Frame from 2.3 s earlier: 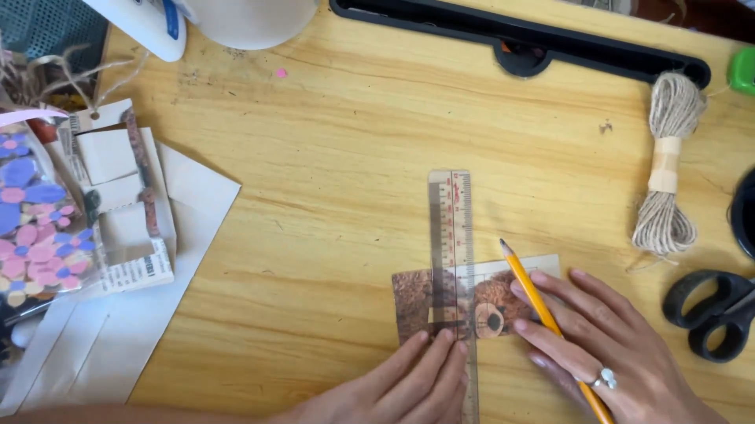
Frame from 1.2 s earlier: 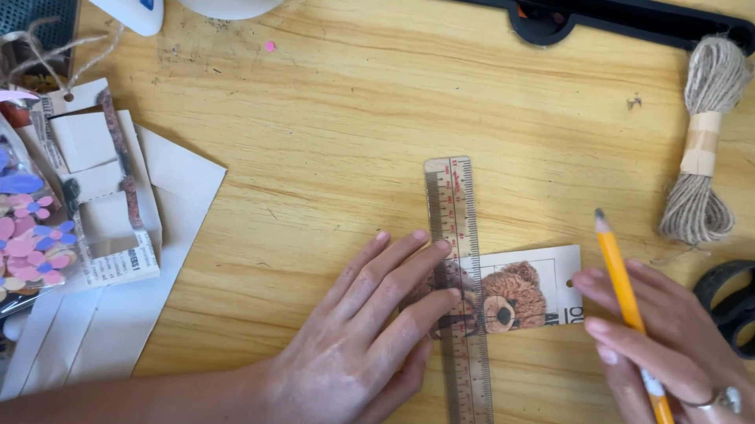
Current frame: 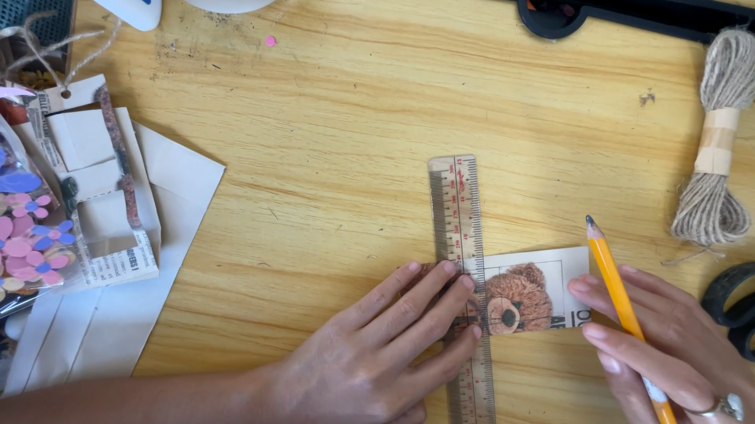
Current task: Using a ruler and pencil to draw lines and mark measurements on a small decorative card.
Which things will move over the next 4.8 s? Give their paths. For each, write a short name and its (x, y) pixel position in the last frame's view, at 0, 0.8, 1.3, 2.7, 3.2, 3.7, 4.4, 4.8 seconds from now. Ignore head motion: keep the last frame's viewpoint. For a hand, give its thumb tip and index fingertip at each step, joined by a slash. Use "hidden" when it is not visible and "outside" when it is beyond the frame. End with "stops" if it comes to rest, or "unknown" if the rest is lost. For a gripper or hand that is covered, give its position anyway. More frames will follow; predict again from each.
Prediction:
yellow pencil: (631, 325) (626, 316) (605, 312) (608, 316) (597, 317) (599, 324) (592, 344) (600, 337)
left hand: (444, 387)/(472, 333) (429, 375)/(469, 336) (442, 360)/(469, 330) (444, 352)/(463, 328) (442, 354)/(463, 330) (424, 384)/(468, 316) (437, 376)/(468, 313) (438, 380)/(468, 313)
right hand: (618, 362)/(596, 324) (588, 276)/(632, 310) (595, 270)/(643, 312) (594, 262)/(582, 332) (585, 286)/(620, 313) (577, 281)/(618, 354) (573, 312)/(598, 348) (576, 298)/(588, 352)

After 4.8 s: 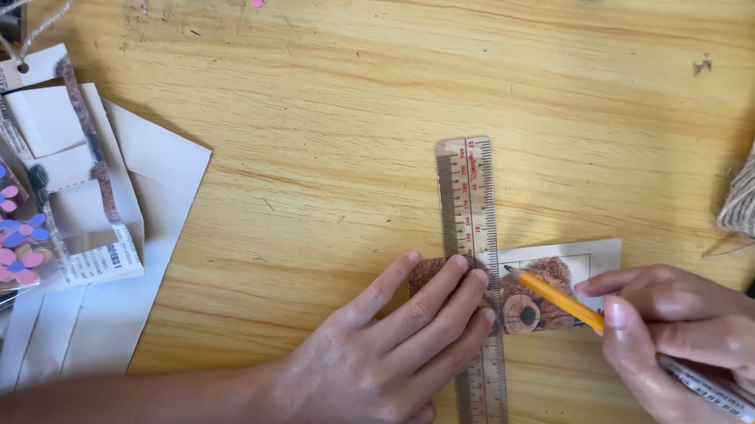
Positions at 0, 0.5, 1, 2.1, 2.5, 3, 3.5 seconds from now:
clear plastic ruler: (480, 292) (480, 292) (480, 292) (482, 291) (481, 292) (492, 343) (549, 372)
yellow pencil: (635, 342) (631, 345) (624, 365) (576, 384) (578, 361) (618, 327) (677, 381)
left hand: (454, 391)/(487, 315) (455, 390)/(488, 316) (454, 385)/(488, 316) (456, 377)/(491, 313) (456, 385)/(491, 314) (458, 379)/(488, 348) (411, 417)/(464, 341)
right hand: (609, 299)/(618, 357) (594, 297)/(609, 351) (592, 318)/(617, 361) (587, 361)/(592, 412) (593, 341)/(617, 413) (552, 319)/(559, 267) (571, 419)/(646, 400)

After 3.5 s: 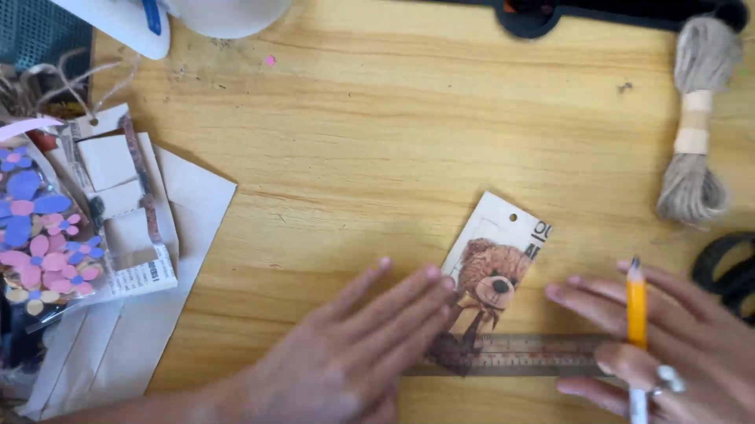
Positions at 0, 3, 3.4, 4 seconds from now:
clear plastic ruler: (531, 352) hidden (659, 289) (468, 311)
yellow pencil: (637, 347) hidden hidden (612, 409)
teddy bear card: (487, 280) (457, 330) (469, 329) (487, 318)
left hand: (408, 390)/(449, 320) (385, 412)/(450, 420) (401, 416)/(443, 376) (426, 351)/(424, 341)

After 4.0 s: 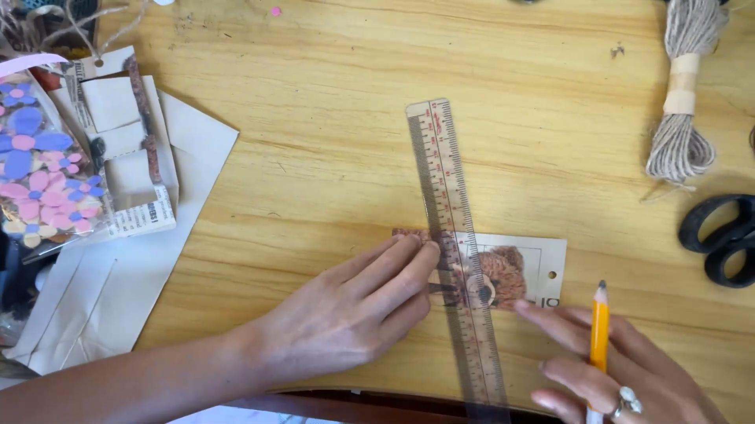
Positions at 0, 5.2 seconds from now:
yellow pencil: (598, 359) (724, 323)
teddy bear card: (479, 271) (477, 251)
left hand: (418, 294)/(417, 289) (450, 296)/(455, 216)
right hand: (533, 392)/(560, 373) (750, 285)/(738, 298)

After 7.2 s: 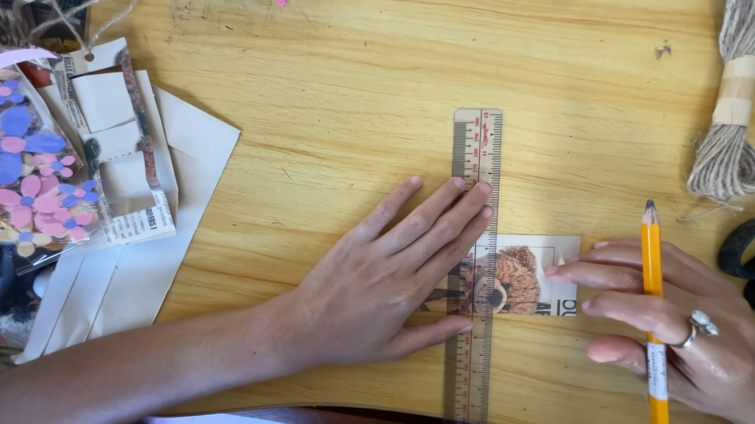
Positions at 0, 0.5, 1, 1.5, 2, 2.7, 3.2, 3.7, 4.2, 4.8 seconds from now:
clear plastic ruler: (475, 271) (476, 272) (477, 271) (476, 270) (477, 267) (477, 267) (477, 267) (477, 270) (347, 220) (344, 226)
yellow pencil: (655, 316) (655, 312) (656, 311) (637, 346) (600, 333) (562, 366) (558, 380) (603, 338) (616, 313) (646, 329)
left hand: (479, 327)/(494, 214) (481, 324)/(493, 213) (481, 326)/(494, 213) (478, 327)/(492, 216) (478, 323)/(496, 221) (478, 323)/(495, 222) (480, 323)/(496, 224) (476, 327)/(497, 223) (360, 244)/(397, 150) (460, 314)/(466, 235)
right hand: (593, 353)/(590, 309) (599, 354)/(591, 309) (599, 354)/(590, 308) (641, 355)/(622, 306) (570, 315)/(573, 326) (560, 382)/(570, 370) (563, 404)/(569, 379) (568, 360)/(554, 309) (596, 319)/(559, 289) (570, 309)/(597, 251)

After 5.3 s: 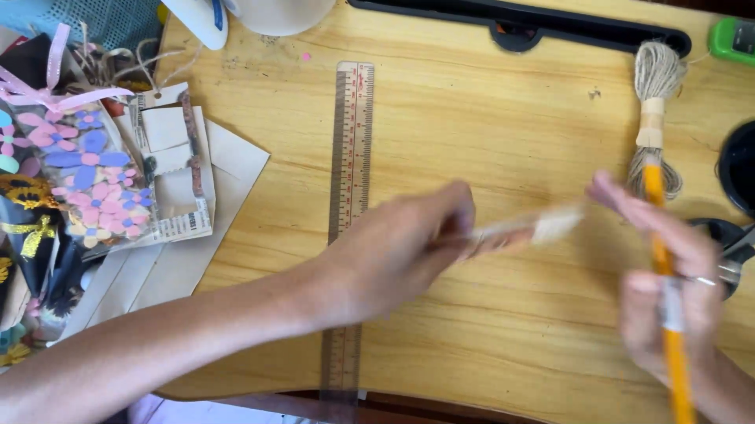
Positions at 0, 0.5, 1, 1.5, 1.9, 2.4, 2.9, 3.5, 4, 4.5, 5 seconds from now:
yellow pencil: (667, 289) (613, 246) (578, 215) (554, 252) stops
teddy bear card: (507, 236) (486, 163) (493, 125) (524, 147) (501, 106) (482, 97) (481, 97) (481, 97) (487, 99) (489, 102) (492, 103)
left hand: (446, 240)/(459, 236) (429, 180)/(419, 127) (421, 160)/(421, 149) (434, 171)/(434, 162) (429, 165)/(421, 151) (428, 164)/(414, 153) (428, 164)/(417, 153) stops
right hand: (639, 280)/(631, 214) (591, 263)/(634, 311) (586, 244)/(598, 222) (571, 248)/(581, 217) (567, 251)/(576, 223) stops

